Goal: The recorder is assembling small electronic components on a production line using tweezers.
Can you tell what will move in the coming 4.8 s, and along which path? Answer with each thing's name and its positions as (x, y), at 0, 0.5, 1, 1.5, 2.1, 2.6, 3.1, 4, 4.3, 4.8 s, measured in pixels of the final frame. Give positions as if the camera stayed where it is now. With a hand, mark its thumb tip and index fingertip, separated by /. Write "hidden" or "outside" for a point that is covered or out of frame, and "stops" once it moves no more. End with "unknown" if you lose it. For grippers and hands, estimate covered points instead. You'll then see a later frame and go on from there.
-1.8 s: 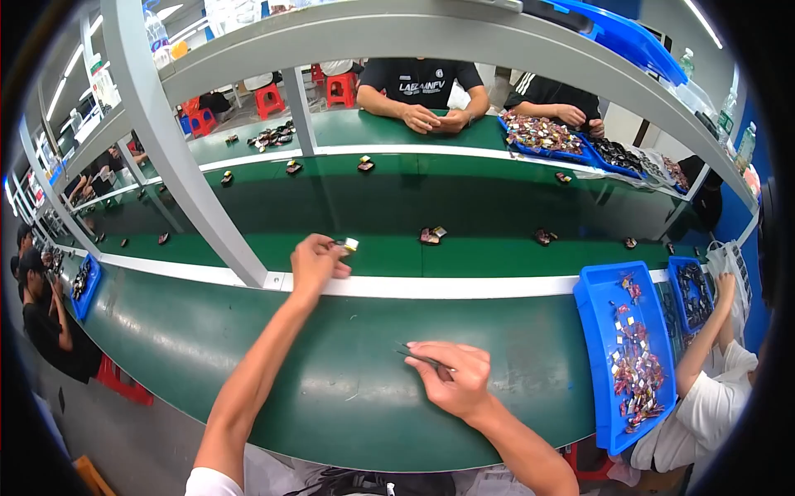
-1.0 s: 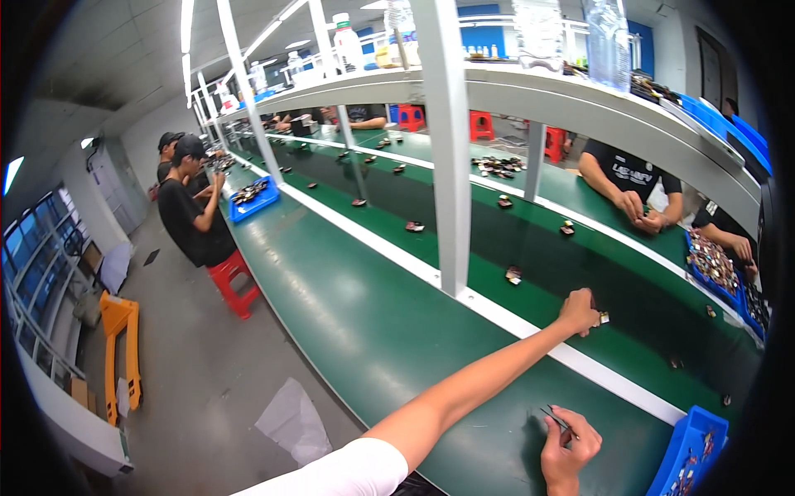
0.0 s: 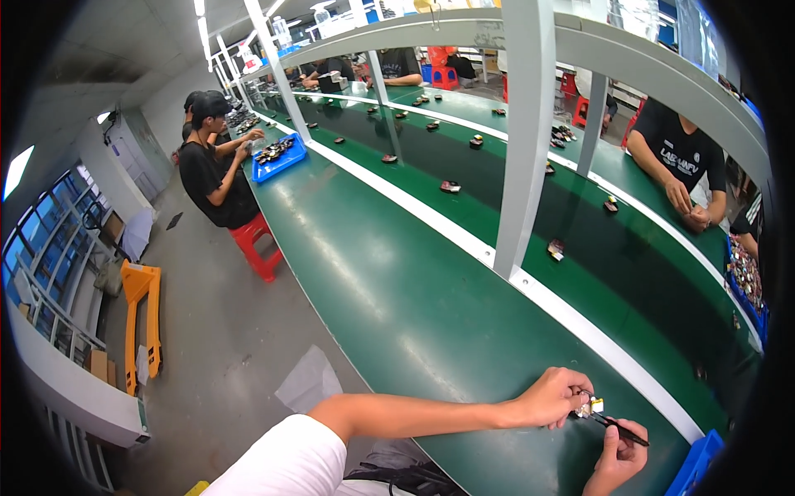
black tweezers: (619, 429) (598, 431) (603, 429) (609, 425) (610, 427) (611, 431) (611, 435) (607, 439) (603, 442) (600, 447)
small black electronic module with battery: (586, 405) (604, 399) (610, 399) (614, 401) (614, 401) (609, 414) stops
left hand: (586, 396)/(588, 396) (573, 402)/(579, 396) (577, 403)/(582, 395) (578, 409)/(590, 395) stops
right hand: (611, 427)/(618, 421) (594, 427)/(602, 425) (595, 425)/(600, 425) (603, 422)/(603, 419) (598, 425)/(603, 420) (596, 429)/(605, 425) (594, 432)/(602, 428) (593, 434)/(605, 429) (588, 435)/(599, 431) (586, 438)/(593, 438)

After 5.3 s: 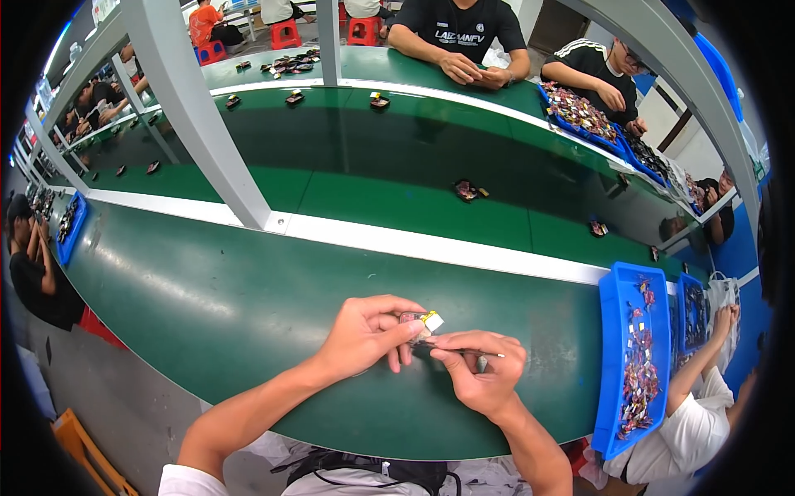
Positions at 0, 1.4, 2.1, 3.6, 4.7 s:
black tweezers: (462, 351) (454, 356) (463, 336) (471, 325) (479, 324)
small black electronic module with battery: (422, 330) (419, 335) (400, 242) (271, 176) (271, 176)
small black electronic module with battery: (467, 190) (467, 190) (467, 190) (442, 342) (447, 340)
left hand: (416, 325)/(424, 315) (418, 323)/(427, 315) (386, 238)/(386, 236) (409, 313)/(413, 303) (424, 323)/(428, 311)
right hand: (437, 347)/(444, 344) (436, 350)/(443, 350) (447, 333)/(456, 330) (456, 328)/(463, 322) (461, 328)/(465, 322)

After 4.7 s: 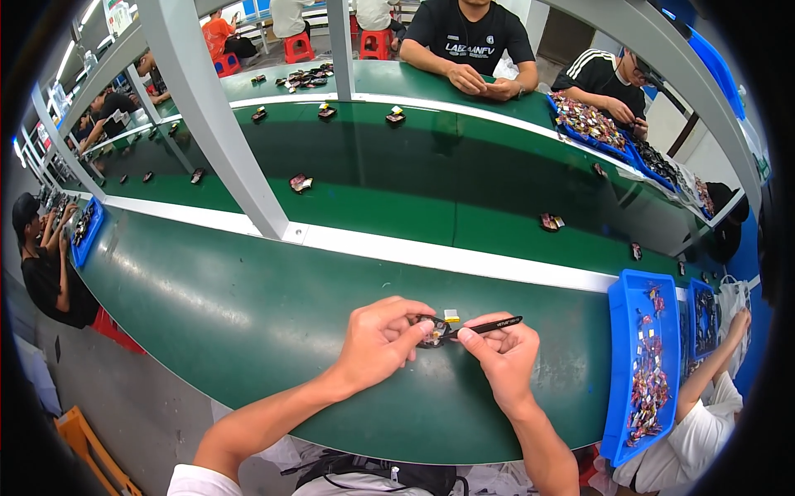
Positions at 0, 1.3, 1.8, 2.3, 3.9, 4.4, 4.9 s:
black tweezers: (482, 327) (494, 328) (489, 347) (488, 353) (483, 377) (480, 384) (483, 370)
small black electronic module with battery: (434, 330) (450, 333) (456, 334) (457, 334) (477, 338) (478, 347) (474, 336)
left hand: (427, 327)/(432, 315) (435, 325)/(445, 313) (436, 326)/(447, 312) (436, 329)/(446, 309) (449, 338)/(457, 315) (448, 336)/(451, 322) (438, 315)/(436, 307)
right hand: (464, 331)/(468, 326) (475, 335)/(480, 326) (469, 343)/(477, 339) (467, 347)/(476, 342) (473, 365)/(466, 364) (472, 368)/(463, 366) (465, 356)/(467, 356)

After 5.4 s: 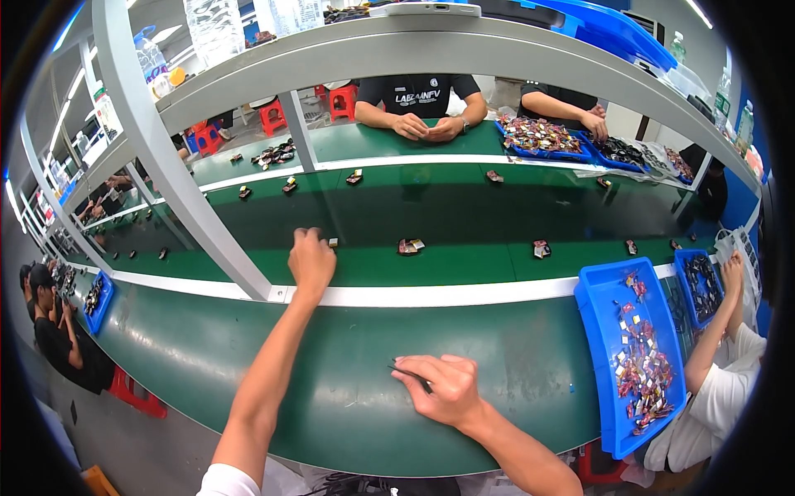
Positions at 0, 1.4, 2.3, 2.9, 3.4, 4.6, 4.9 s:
black tweezers: (411, 376) (443, 365) (452, 356) (463, 366) (464, 367) (460, 380) (458, 393)
small black electronic module with battery: (329, 243) (283, 250) stops
small black electronic module with battery: (410, 247) (397, 359) (410, 359) (419, 366) stops
left hand: (325, 241)/(320, 236) (395, 357)/(395, 350) (408, 361)/(409, 350) (411, 357)/(421, 354) (415, 357)/(426, 353) (419, 359)/(427, 350) (425, 367)/(425, 353)
right hand: (401, 371)/(403, 369) (426, 370)/(430, 362) (438, 362)/(439, 357) (440, 370)/(445, 365) (440, 372)/(447, 366) (440, 379)/(443, 377) (442, 385)/(437, 386)

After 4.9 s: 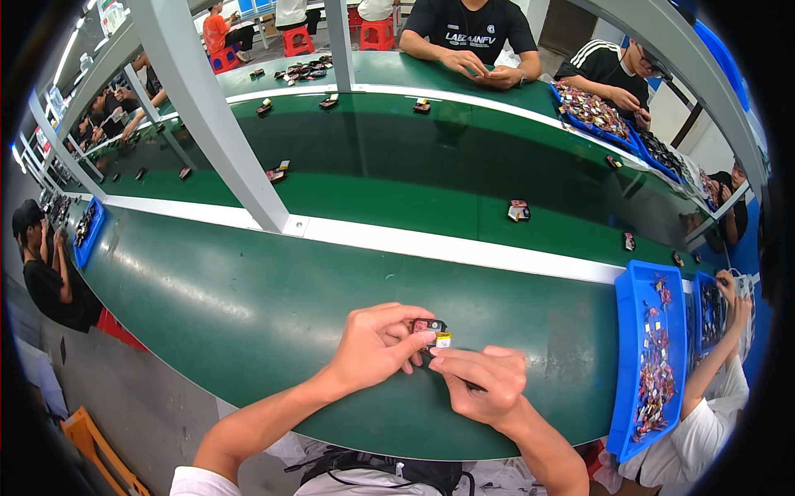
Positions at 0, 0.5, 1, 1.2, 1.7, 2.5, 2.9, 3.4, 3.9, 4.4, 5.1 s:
black tweezers: (465, 376) (456, 361) (458, 340) (459, 347) (457, 346) (490, 322) (485, 324) (483, 326) (492, 318) (496, 319) (492, 332)
small black electronic module with battery: (431, 337) (426, 331) (366, 222) (347, 186) stops
small black electronic module with battery: (518, 211) (518, 211) (518, 211) (518, 211) (505, 214) (445, 331) (446, 327) (448, 324) (452, 323) (455, 323) (460, 326)
left hand: (431, 336)/(433, 318) (421, 318)/(423, 308) (380, 163)/(371, 159) (467, 179)/(464, 173) (480, 200)/(473, 194) (439, 310)/(439, 305) (440, 310)/(439, 304) (440, 308)/(439, 303) (442, 314)/(444, 302) (444, 312)/(449, 301) (442, 308)/(453, 301)
right hand: (446, 361)/(442, 363) (442, 353)/(442, 353) (450, 335)/(457, 332) (446, 340)/(452, 337) (446, 339)/(452, 337) (471, 324)/(478, 318) (470, 325)/(476, 320) (469, 326)/(476, 320) (479, 317)/(480, 314) (479, 319)/(483, 316) (473, 329)/(479, 325)

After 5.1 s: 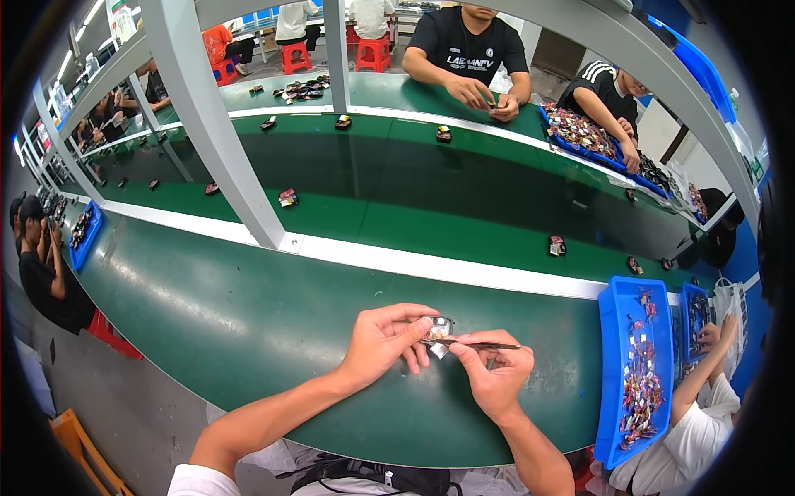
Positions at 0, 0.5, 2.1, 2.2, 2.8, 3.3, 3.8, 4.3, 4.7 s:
black tweezers: (475, 345) (474, 347) (464, 361) (463, 362) (451, 352) (438, 359) (431, 359) (437, 357) (461, 338)
small black electronic module with battery: (439, 334) (437, 334) (431, 332) (430, 334) (398, 278) (357, 236) (323, 200) stops
small black electronic module with battery: (556, 246) (556, 246) (556, 246) (556, 246) (556, 246) (556, 246) (508, 237) (497, 246) (439, 324)
left hand: (426, 322)/(437, 316) (427, 323)/(436, 316) (430, 330)/(433, 316) (430, 330)/(431, 318) (393, 273)/(392, 266) (386, 175)/(385, 165) (489, 223)/(488, 212) (463, 222)/(462, 220) (412, 298)/(413, 295)
right hand: (455, 341)/(462, 337) (454, 346)/(462, 343) (444, 352)/(447, 354) (443, 353)/(444, 355) (439, 346)/(445, 342) (426, 351)/(431, 348) (422, 354)/(428, 350) (425, 354)/(432, 349) (442, 343)/(448, 333)

